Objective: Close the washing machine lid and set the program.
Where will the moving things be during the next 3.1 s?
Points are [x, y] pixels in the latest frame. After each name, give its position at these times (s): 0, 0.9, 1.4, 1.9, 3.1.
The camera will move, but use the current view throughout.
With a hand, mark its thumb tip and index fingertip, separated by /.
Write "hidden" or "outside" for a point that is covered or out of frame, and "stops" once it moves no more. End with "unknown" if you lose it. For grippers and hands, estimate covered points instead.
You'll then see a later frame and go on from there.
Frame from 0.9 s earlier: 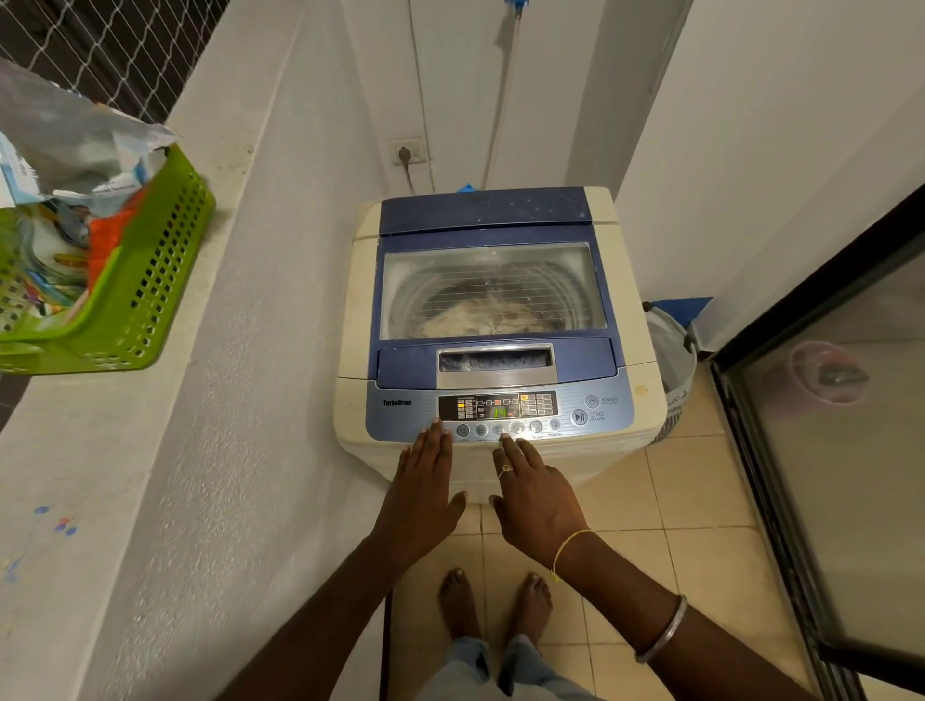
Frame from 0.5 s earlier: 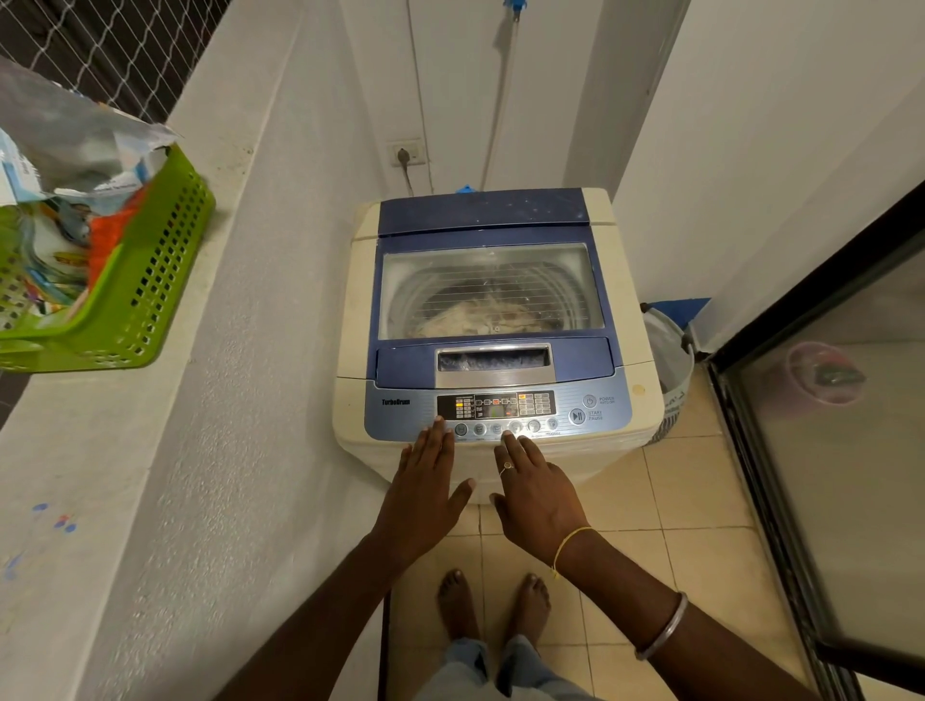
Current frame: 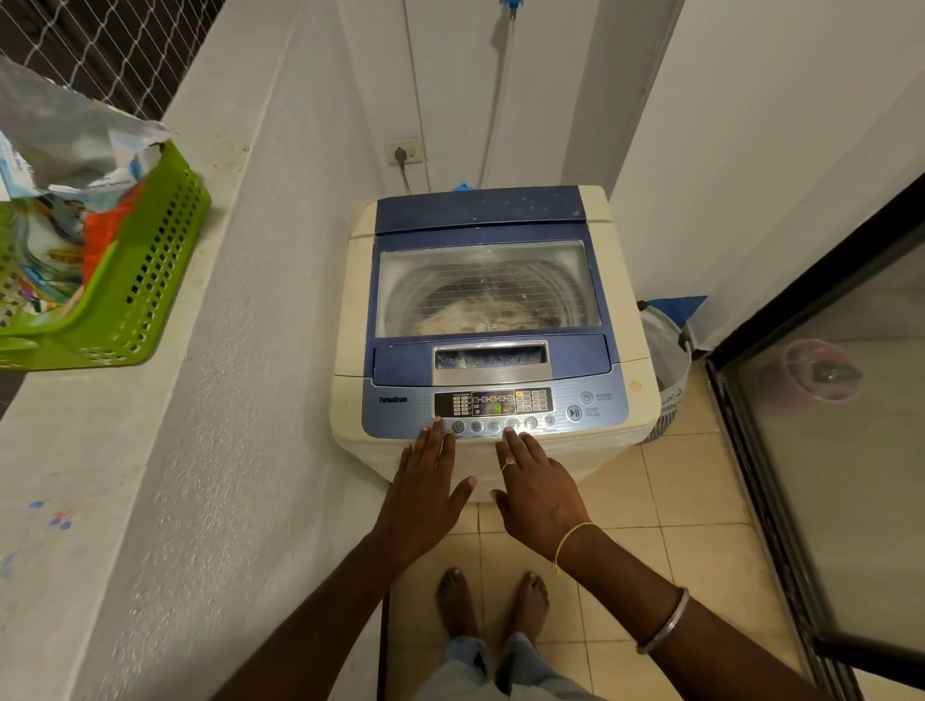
right hand: [495, 490]/[501, 438] [534, 473]/[545, 425] [558, 466]/[568, 424] [553, 465]/[563, 424] [547, 455]/[567, 431]

